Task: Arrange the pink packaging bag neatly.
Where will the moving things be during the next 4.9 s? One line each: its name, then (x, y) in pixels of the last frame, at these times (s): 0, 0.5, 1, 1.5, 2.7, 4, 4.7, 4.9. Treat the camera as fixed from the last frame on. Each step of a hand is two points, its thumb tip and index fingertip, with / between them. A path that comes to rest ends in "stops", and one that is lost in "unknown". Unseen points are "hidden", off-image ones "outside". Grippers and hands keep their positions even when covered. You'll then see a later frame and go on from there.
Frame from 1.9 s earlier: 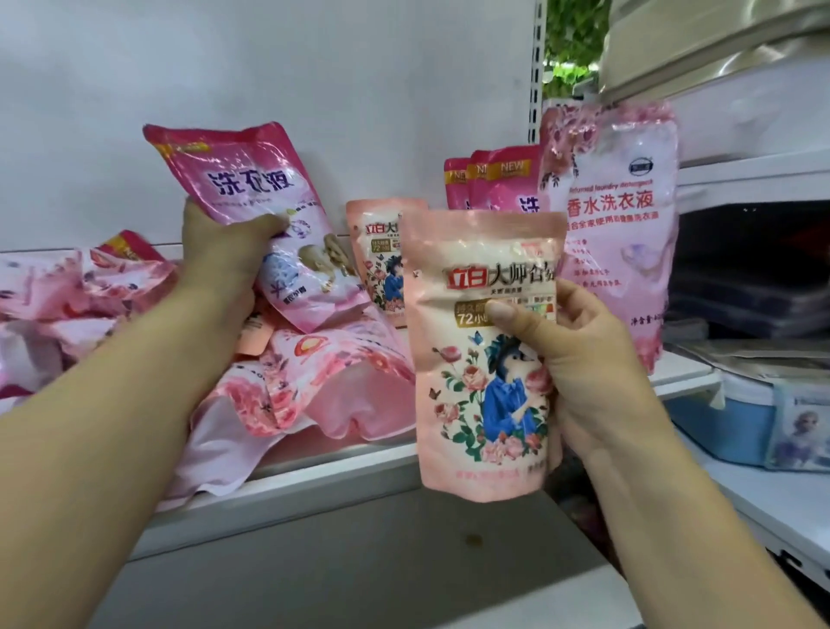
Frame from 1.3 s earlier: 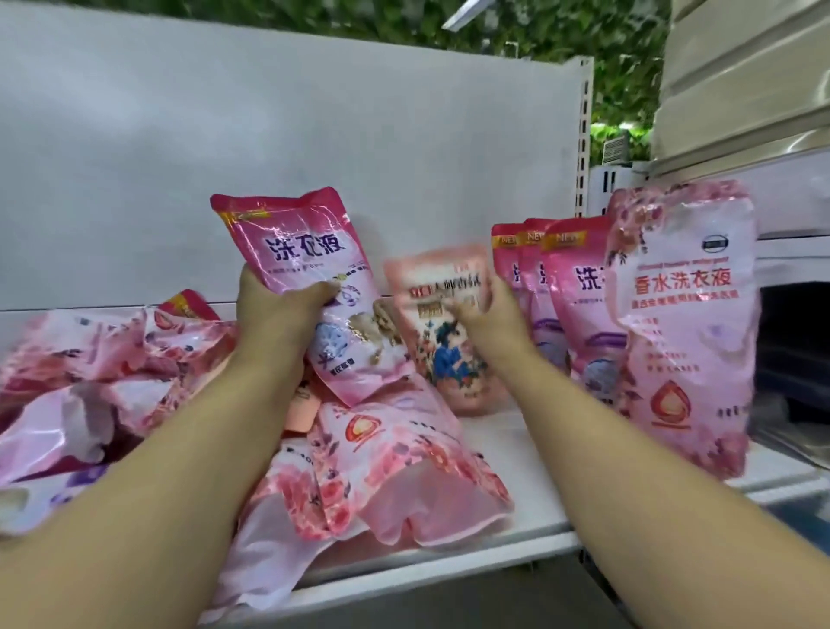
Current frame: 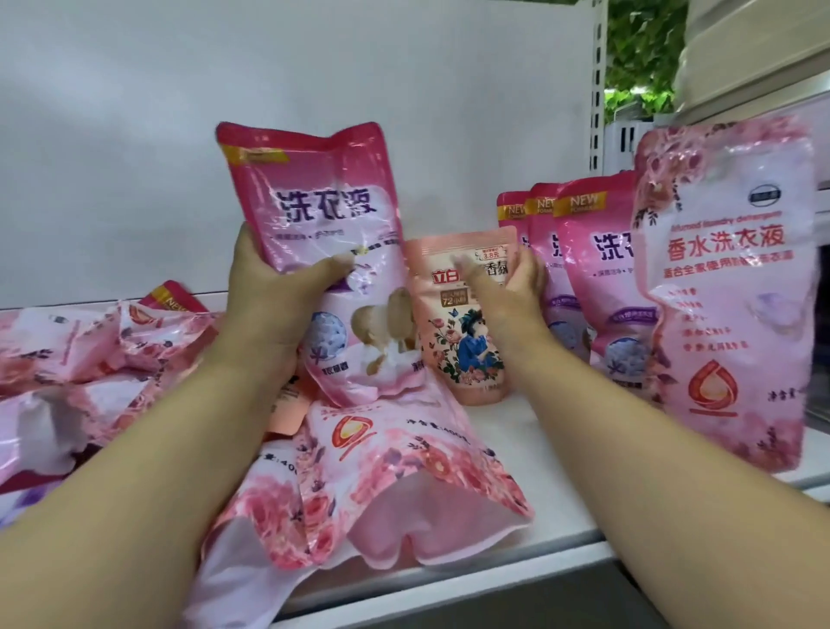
small peach detergent pouch: (464, 318) (471, 285) stops
magenta detergent pouch with baby picture: (331, 266) (353, 272) (501, 275) (472, 311) (452, 356) (452, 356) (452, 356) (442, 343)
pink floral detergent pouch: (402, 460) (402, 460) (402, 460) (402, 460) (402, 460) outside (221, 173) (190, 237)
left hand: (353, 257)/(306, 211) (360, 233)/(339, 214) (450, 356)/(455, 367) (424, 426)/(408, 353) outside/(296, 409) outside (256, 259)/(187, 213) (205, 285)/(146, 249)
right hand: (448, 249)/(523, 230) (353, 287)/(387, 263) (513, 299)/(521, 285) (487, 326)/(493, 315) (348, 552)/(350, 416) unknown

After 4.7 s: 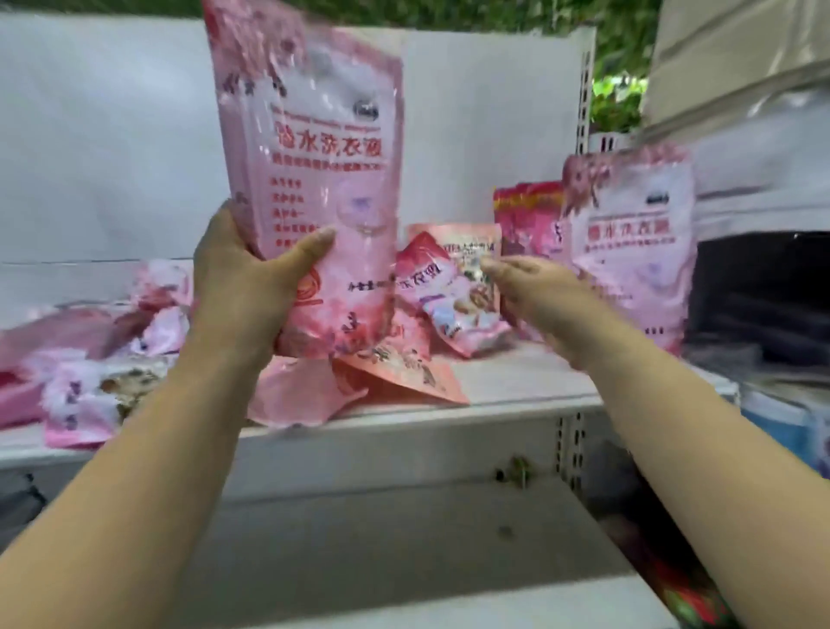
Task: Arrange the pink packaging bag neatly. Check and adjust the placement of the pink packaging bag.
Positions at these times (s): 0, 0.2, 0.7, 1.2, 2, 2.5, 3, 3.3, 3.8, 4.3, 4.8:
magenta detergent pouch with baby picture: (447, 296) (438, 296) (442, 294) (477, 215) (438, 284) (460, 275) (472, 275) (486, 265) (477, 272) (470, 273) (470, 269)
pink floral detergent pouch: (315, 182) (288, 214) (275, 245) (264, 238) (257, 237) (259, 239) (255, 242) (259, 243) (254, 245) (252, 247) (240, 225)
left hand: (334, 227)/(301, 203) (301, 242)/(267, 221) (301, 267)/(257, 250) (295, 267)/(245, 249) (295, 270)/(246, 252) (296, 274)/(250, 256) (298, 273)/(252, 251) (295, 278)/(246, 263) (293, 280)/(244, 264) (290, 278)/(244, 265) (274, 255)/(231, 238)
right hand: (476, 260)/(470, 266) (437, 276)/(457, 277) (451, 290)/(480, 288) (488, 240)/(501, 248) (442, 271)/(446, 271) (469, 252)/(472, 256) (494, 251)/(506, 264) (518, 250)/(504, 273) (504, 252)/(490, 278) (499, 251)/(493, 272) (491, 232)/(500, 232)

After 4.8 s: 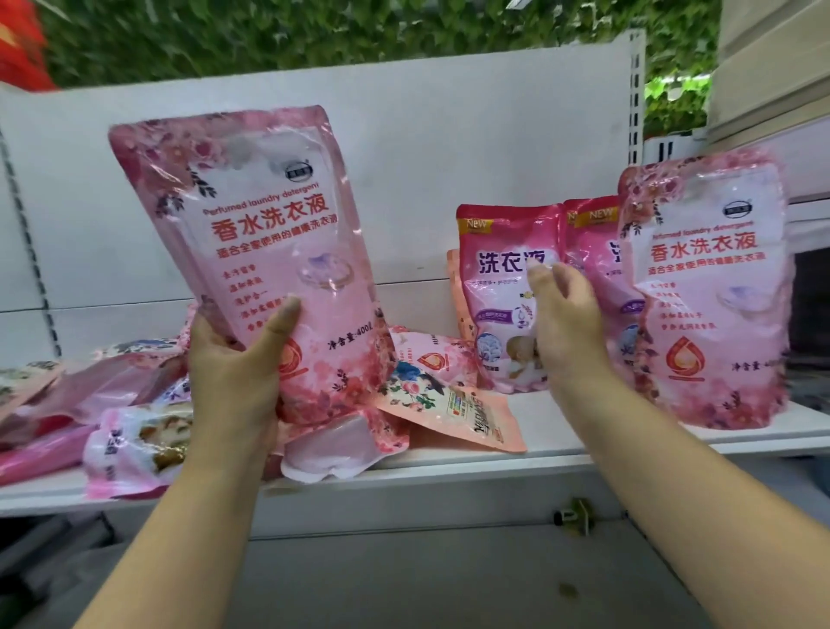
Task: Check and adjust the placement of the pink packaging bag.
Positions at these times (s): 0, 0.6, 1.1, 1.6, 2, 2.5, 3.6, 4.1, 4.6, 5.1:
magenta detergent pouch with baby picture: (511, 296) (463, 267) stops
pink floral detergent pouch: (266, 266) (570, 232) (531, 300) (516, 299) (516, 297) (485, 257) stops
small peach detergent pouch: (447, 409) (447, 409) (460, 423) (425, 422) (399, 377) (580, 305) (537, 322) (556, 314) stops
pink floral detergent pouch: (431, 357) (431, 357) (431, 357) (431, 357) (431, 357) (431, 357) (431, 357) (431, 357) (378, 360) (381, 365)
left hand: (298, 296)/(257, 280) (534, 340)/(496, 284) (462, 451)/(440, 391) (429, 430)/(394, 377) (417, 404)/(356, 328) (588, 380)/(499, 304) (542, 385)/(480, 320) (309, 377)/(298, 375) (268, 392)/(294, 372) (313, 311)/(309, 292)
right hand: (532, 256)/(543, 254) (550, 266)/(572, 246) (530, 307)/(556, 291) (518, 325)/(527, 302) (534, 334)/(550, 326) (586, 279)/(547, 294) (563, 363)/(571, 364) (414, 416)/(434, 407) (318, 329)/(350, 336) (333, 337)/(368, 344)

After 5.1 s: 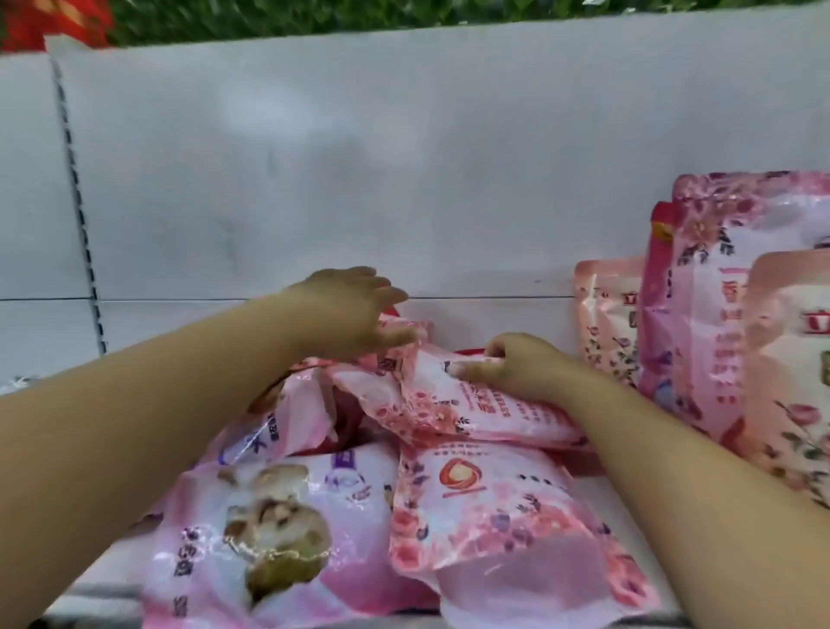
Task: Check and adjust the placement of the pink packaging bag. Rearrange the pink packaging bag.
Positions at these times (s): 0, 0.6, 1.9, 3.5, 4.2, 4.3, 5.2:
pink floral detergent pouch: (486, 399) (490, 307) (522, 280) (537, 233) (523, 322) (536, 327) (512, 318)
pink floral detergent pouch: (376, 396) (376, 396) (474, 394) (343, 266) (362, 350) (374, 349) (353, 311)
left hand: (427, 330)/(409, 302) (469, 262)/(468, 300) (495, 420)/(467, 362) (369, 211)/(327, 248) (489, 282)/(457, 297) (498, 277)/(449, 273) (510, 259)/(471, 261)
right hand: (441, 363)/(481, 375) (513, 217)/(531, 269) (538, 216)/(523, 246) (570, 161)/(577, 212) (552, 254)/(545, 285) (552, 264)/(572, 273) (521, 304)/(552, 338)

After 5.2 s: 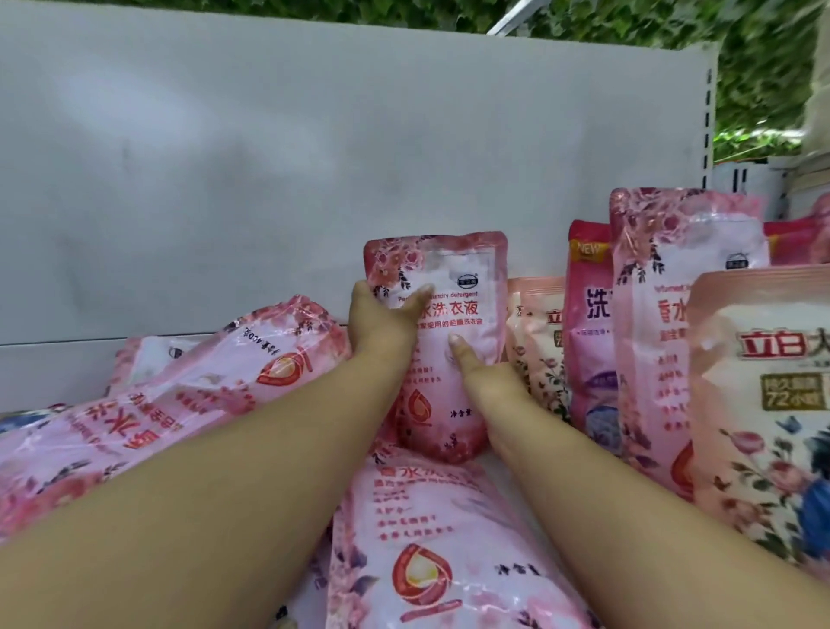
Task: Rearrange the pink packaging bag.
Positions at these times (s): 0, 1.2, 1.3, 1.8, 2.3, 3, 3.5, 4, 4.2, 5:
pink floral detergent pouch: (438, 344) (458, 363) (357, 311) stops
pink floral detergent pouch: (441, 545) (441, 545) (441, 545) (466, 545) (478, 368) (468, 284) (459, 359) (453, 360) (446, 362) (446, 362)
magenta detergent pouch with baby picture: outside outside outside outside outside outside outside outside outside (356, 509)
left hand: (433, 279)/(390, 282) (465, 269)/(418, 271) (480, 372)/(420, 415) (474, 580)/(361, 505) (502, 544)/(442, 360) (463, 347)/(448, 318) (443, 409)/(424, 380) (476, 422)/(435, 429) outside/(318, 546) (321, 621)/(321, 394)
right hand: (446, 328)/(479, 360) (426, 404)/(446, 395) (429, 466)/(455, 468) (491, 533)/(476, 444) (546, 332)/(554, 232) (482, 244)/(531, 272) (452, 344)/(488, 346) (445, 364)/(461, 379) (441, 434)/(458, 455) (342, 315)/(365, 270)

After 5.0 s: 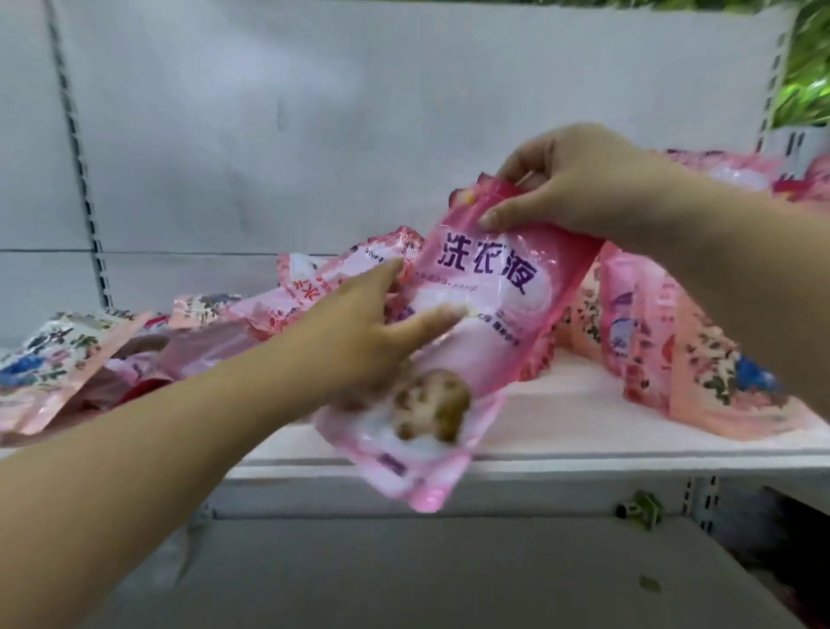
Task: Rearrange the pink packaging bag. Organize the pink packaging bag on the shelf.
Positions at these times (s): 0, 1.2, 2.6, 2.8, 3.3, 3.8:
pink floral detergent pouch: (331, 279) (331, 279) (344, 283) (334, 263) (394, 265) (414, 292)
magenta detergent pouch with baby picture: (460, 337) (540, 287) (550, 267) stops
left hand: (484, 310)/(443, 275) (545, 318)/(523, 299) (323, 348)/(318, 305) (310, 338)/(263, 254) (326, 258)/(323, 268) (394, 165)/(356, 200)
right hand: (466, 225)/(484, 199) (552, 306)/(546, 282) (391, 238)/(398, 247) (384, 181)/(407, 212) (485, 185)/(494, 169) (502, 370)/(493, 376)

